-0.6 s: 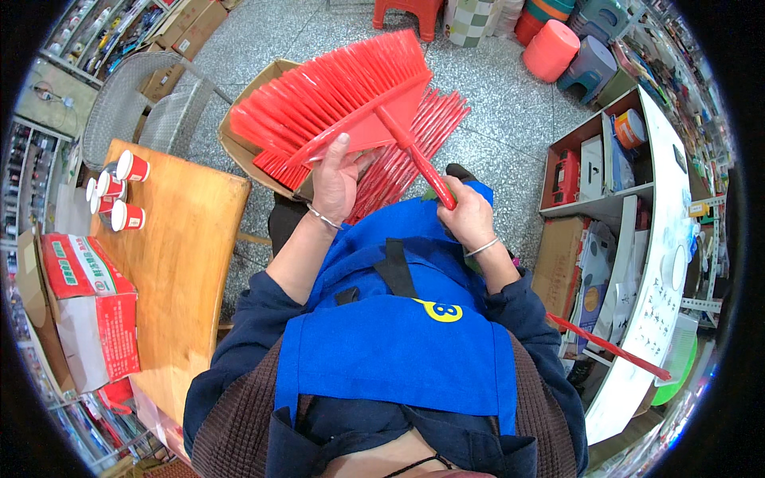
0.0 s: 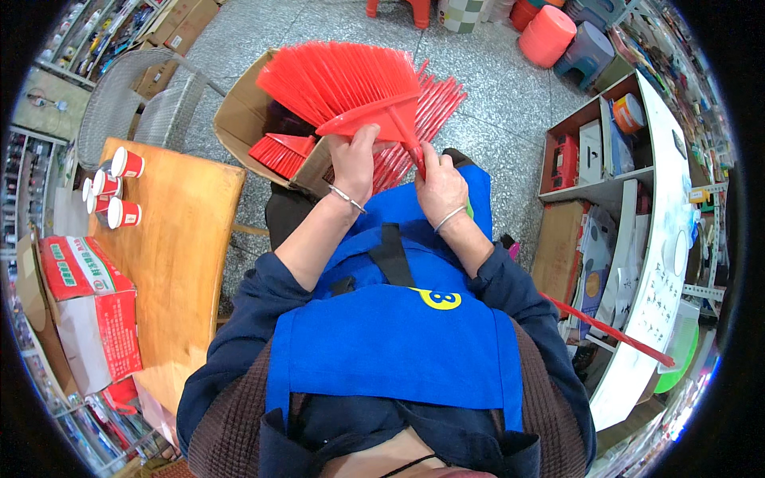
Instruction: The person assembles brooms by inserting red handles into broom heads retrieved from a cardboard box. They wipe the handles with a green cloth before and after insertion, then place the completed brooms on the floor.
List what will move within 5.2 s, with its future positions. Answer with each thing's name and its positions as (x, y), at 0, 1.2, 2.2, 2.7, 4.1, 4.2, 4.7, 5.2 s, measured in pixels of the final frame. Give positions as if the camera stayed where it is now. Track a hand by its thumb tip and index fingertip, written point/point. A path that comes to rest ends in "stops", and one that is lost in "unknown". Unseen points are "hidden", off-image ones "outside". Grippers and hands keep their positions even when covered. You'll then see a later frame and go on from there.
red broom head: (347, 93) (342, 109) (361, 117) (366, 114) (320, 32) outside outside outside
red broom handle: (418, 161) (421, 179) (450, 209) (450, 210) (428, 175) (438, 176) (456, 172) (489, 209)
green cloth: hidden (457, 248) (448, 226) (446, 224) (411, 161) (431, 178) (523, 255) (478, 240)
left hand: (369, 122)/(372, 116) (397, 148)/(394, 138) (395, 162)/(402, 150) (390, 156)/(397, 143) (329, 58)/(355, 53) (290, 31)/(323, 22) (217, 1)/outside (415, 27)/(414, 41)
right hand: (420, 174)/(427, 145) (416, 193)/(420, 173) (424, 197)/(421, 183) (421, 196)/(422, 184) (411, 186)/(428, 148) (430, 196)/(444, 167) (529, 264)/(535, 254) (478, 251)/(488, 237)

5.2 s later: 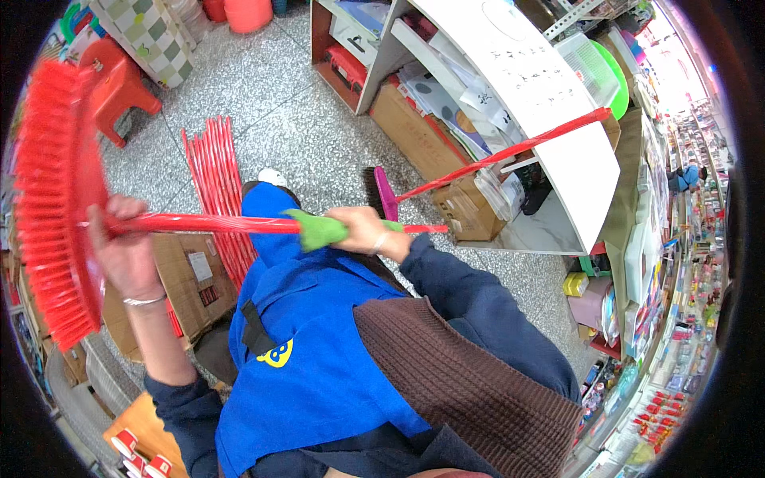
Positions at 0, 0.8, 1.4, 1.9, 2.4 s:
red broom head: (62, 201) (11, 275) (20, 268) (61, 221) (85, 198)
red broom handle: (281, 225) (260, 238) (242, 201) (245, 180) (295, 199)
green cloth: (323, 229) (401, 225) (369, 215) (382, 198) (348, 250)
left hand: (90, 213)/(103, 217) (12, 255)/(19, 253) (23, 263)/(35, 247) (71, 207)/(94, 196) (129, 188)/(140, 180)
right hand: (329, 240)/(324, 222) (405, 225)/(407, 221) (369, 228)/(364, 212) (419, 157)/(373, 156) (344, 212)/(334, 212)

